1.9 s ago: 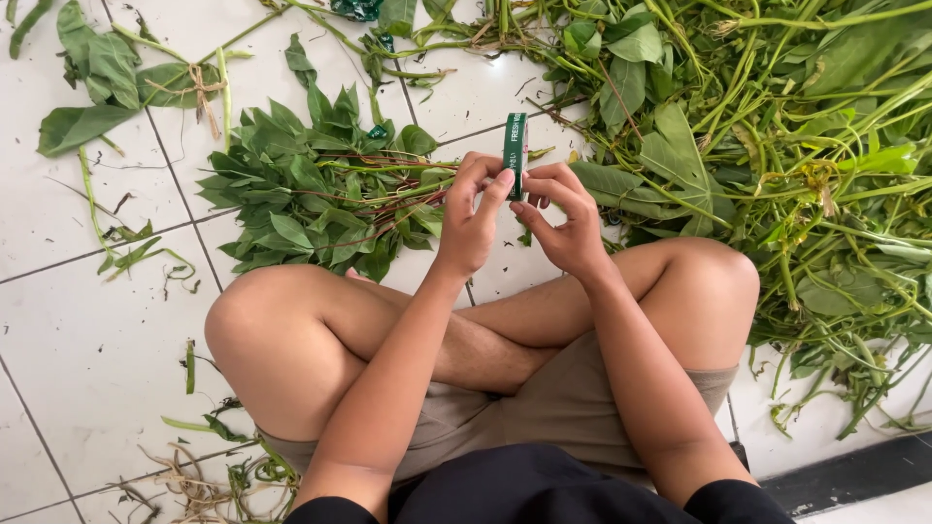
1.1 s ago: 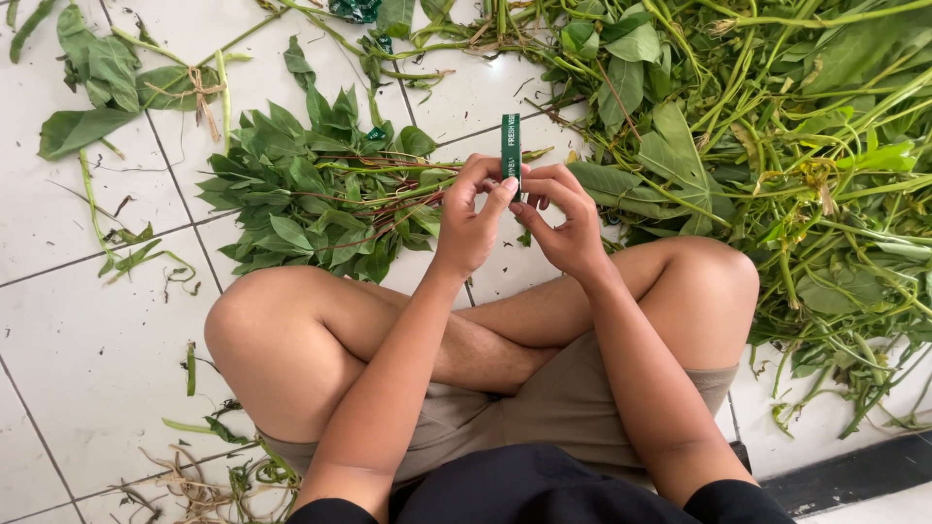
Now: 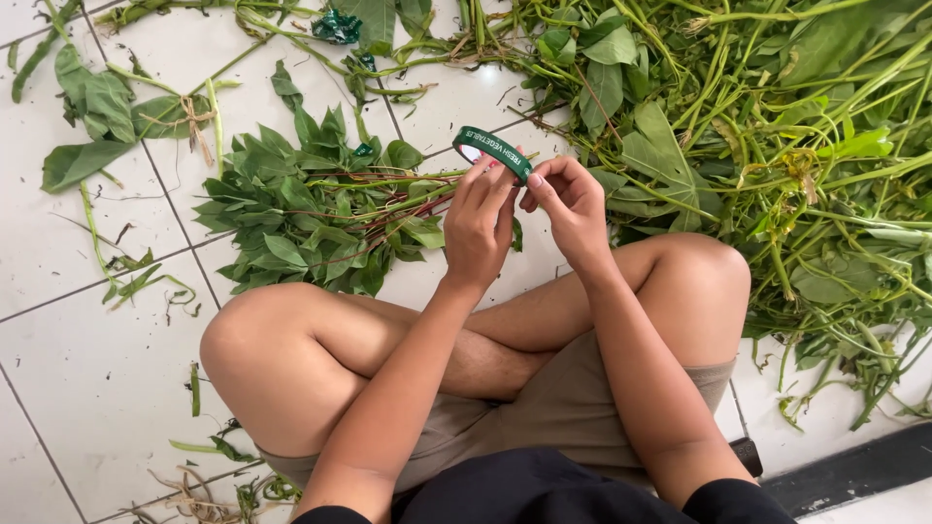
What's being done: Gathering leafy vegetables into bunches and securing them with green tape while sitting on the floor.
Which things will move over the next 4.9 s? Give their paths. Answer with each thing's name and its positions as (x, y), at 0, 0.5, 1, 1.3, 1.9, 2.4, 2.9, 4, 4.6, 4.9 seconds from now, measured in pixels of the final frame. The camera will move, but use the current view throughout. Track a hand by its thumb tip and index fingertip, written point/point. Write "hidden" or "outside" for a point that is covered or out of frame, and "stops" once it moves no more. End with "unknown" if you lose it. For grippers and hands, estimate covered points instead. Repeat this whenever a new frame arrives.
green tape roll: (492, 154) (493, 155) (495, 162) (496, 181) (492, 201) (492, 203) (470, 200) (475, 206) (480, 208) (483, 211)
left hand: (516, 186)/(524, 161) (509, 194)/(523, 163) (522, 198)/(526, 156) (529, 236)/(518, 189) (509, 218)/(496, 232) (507, 218)/(497, 236) (487, 217)/(479, 234) (495, 222)/(484, 242) (497, 228)/(485, 244) (497, 231)/(486, 246)
right hand: (531, 176)/(532, 177) (532, 177)/(530, 180) (537, 173)/(535, 175) (530, 185)/(533, 186) (513, 205)/(524, 204) (515, 207)/(525, 202) (547, 185)/(546, 183) (503, 214)/(507, 208) (506, 215)/(510, 214) (508, 212)/(511, 216)

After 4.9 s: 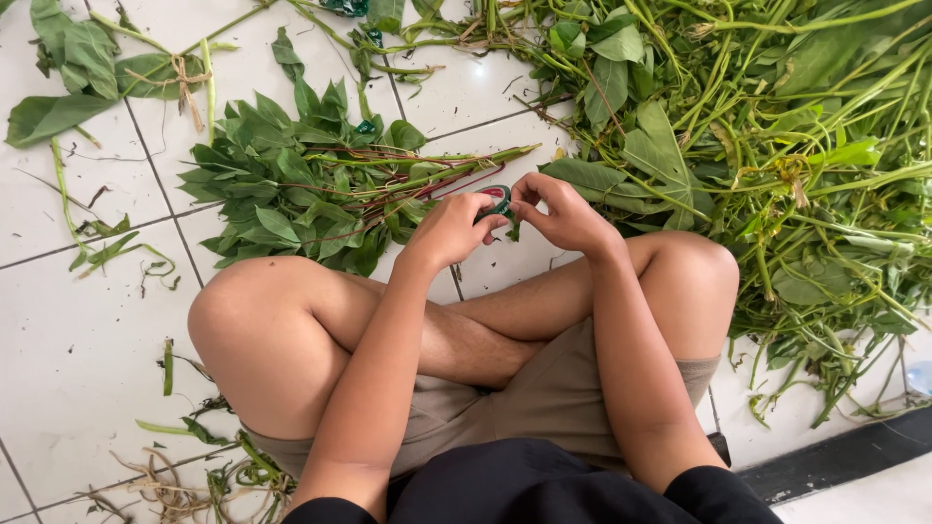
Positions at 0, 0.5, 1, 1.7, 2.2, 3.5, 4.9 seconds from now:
green tape roll: (491, 201) (489, 194) (494, 194) (509, 233) (496, 227) (487, 233) (482, 206)
black-handled scissors: (565, 203) (565, 203) (565, 203) (565, 203) hidden hidden (568, 177)
left hand: (505, 222)/(491, 237) (496, 225)/(488, 222) (504, 221)/(492, 230) (510, 260)/(501, 249) (502, 248)/(482, 237) (512, 220)/(505, 216) (503, 195)/(496, 190)
right hand: (515, 204)/(517, 209) (538, 180)/(542, 182) (561, 171)/(565, 170) (564, 167)/(569, 165) (529, 194)/(542, 191) (544, 192)/(546, 193) (563, 180)/(599, 180)

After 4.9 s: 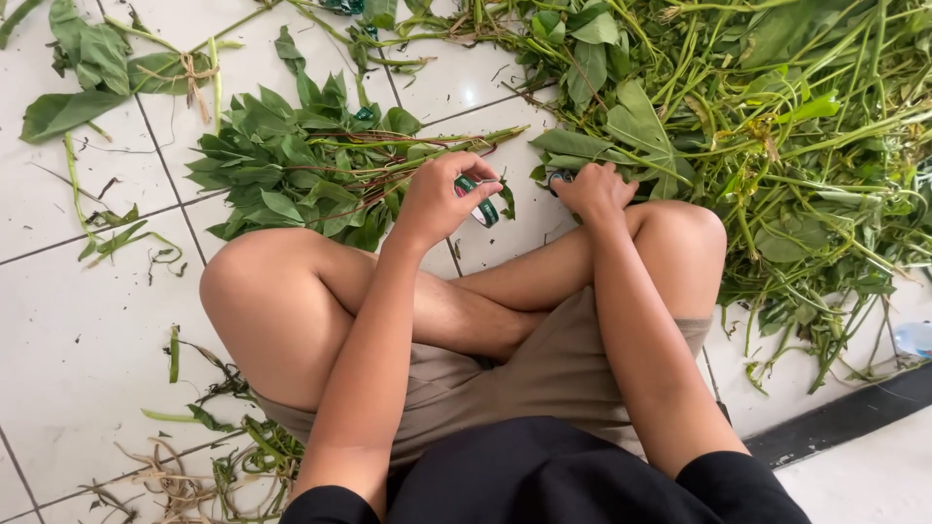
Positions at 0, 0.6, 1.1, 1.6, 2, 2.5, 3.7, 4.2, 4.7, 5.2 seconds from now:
green tape roll: (478, 201) (471, 191) (474, 203) (465, 180) (486, 181) (488, 191) (485, 197) stops
black-handled scissors: (559, 178) (559, 206) (568, 142) (546, 178) (525, 184) (523, 190) (525, 193) stops
left hand: (497, 189)/(490, 185) (491, 183)/(487, 177) (491, 182)/(486, 177) (490, 153)/(483, 150) (504, 154)/(497, 149) (510, 168)/(503, 162) (516, 177)/(511, 171) stops
right hand: (555, 182)/(590, 182) (565, 215)/(587, 213) (580, 165)/(558, 167) (555, 216)/(564, 182) (532, 221)/(546, 181) (528, 224)/(542, 184) (532, 230)/(543, 187) (527, 230)/(544, 191) (529, 224)/(548, 194) (532, 220)/(547, 196)

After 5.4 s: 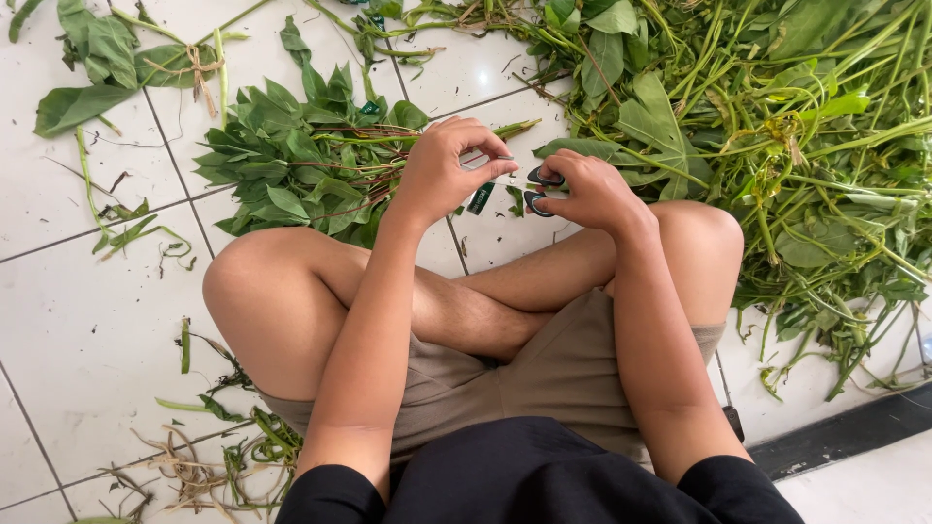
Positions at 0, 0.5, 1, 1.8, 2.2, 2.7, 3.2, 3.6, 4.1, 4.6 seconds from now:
green tape roll: (479, 192) (453, 187) (453, 187) (452, 189) (500, 139) (552, 113) stops
black-handled scissors: (526, 183) (525, 182) (547, 194) stops
strip of green tape: hidden (497, 165) (468, 136) (469, 136) (467, 140) (488, 137) (491, 169) (497, 183) (513, 180) (505, 145)
left hand: (515, 165)/(508, 161) (510, 153)/(500, 149) (481, 128)/(470, 120) (483, 136)/(476, 127) (480, 130)/(475, 129) (496, 145)/(486, 133) (518, 188)/(503, 149) (523, 207)/(515, 165) (521, 208)/(524, 175) (507, 188)/(511, 191)
right hand: (537, 208)/(553, 186) (542, 214)/(553, 185) (563, 207)/(585, 194) (469, 216)/(466, 204) (517, 178)/(513, 164) (517, 154)/(517, 144) (518, 160)/(514, 188) (503, 176)/(504, 184) (519, 149)/(517, 146) (509, 128)/(511, 128)

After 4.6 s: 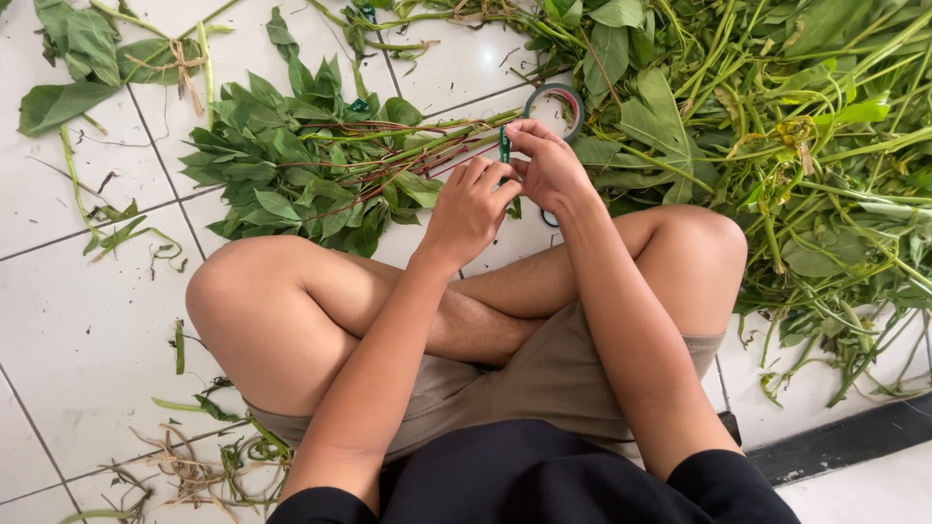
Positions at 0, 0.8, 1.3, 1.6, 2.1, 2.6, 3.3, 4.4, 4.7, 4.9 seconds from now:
bunch of red-stemmed leafy greens: (313, 160) (313, 160) (304, 177) (307, 175) (312, 173) (305, 173) stops
left hand: (506, 191)/(509, 194) (470, 156)/(461, 118) (471, 161)/(462, 142) (474, 161)/(467, 145) (469, 154)/(473, 149) (467, 151)/(474, 147) (480, 166)/(475, 149) (486, 127)/(481, 147) stops
right hand: (508, 129)/(510, 129) (513, 120)/(515, 121) (507, 128)/(510, 131) (506, 131)/(509, 134) (502, 133)/(504, 133) (502, 136)/(502, 134) (502, 139)/(504, 135) (499, 152)/(528, 107) (499, 155)/(542, 123) (506, 147)/(530, 133)

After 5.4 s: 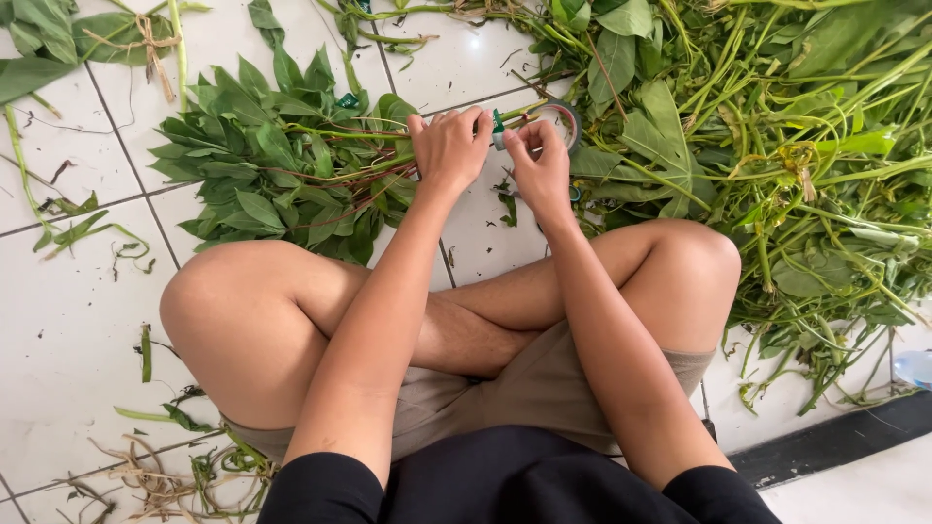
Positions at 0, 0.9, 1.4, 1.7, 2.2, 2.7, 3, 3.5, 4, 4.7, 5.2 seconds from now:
bunch of red-stemmed leafy greens: (294, 160) (293, 161) (291, 159) (292, 158) (304, 160) (306, 159) (308, 157) (313, 152) (305, 146) stops
strip of green tape: (497, 130) (496, 137) (500, 136) (497, 135) (492, 139) (490, 148) (490, 160) (496, 180) (490, 203) (490, 206) (486, 220)
left hand: (489, 109)/(482, 125) (482, 105)/(477, 114) (482, 104)/(477, 112) (484, 102)/(477, 112) (482, 114)/(476, 142) (483, 126)/(473, 163) (485, 138)/(468, 173) (490, 161)/(464, 198) (491, 185)/(462, 212) (491, 187)/(469, 212) (493, 196)/(469, 213)
right hand: (512, 129)/(515, 142) (505, 170)/(499, 163) (507, 160)/(521, 160) (502, 162)/(509, 162) (501, 161)/(504, 159) (511, 156)/(505, 159) (503, 166)/(496, 158) (506, 171)/(498, 154) (500, 191)/(489, 171) (500, 193)/(490, 181) (505, 196)/(495, 187)

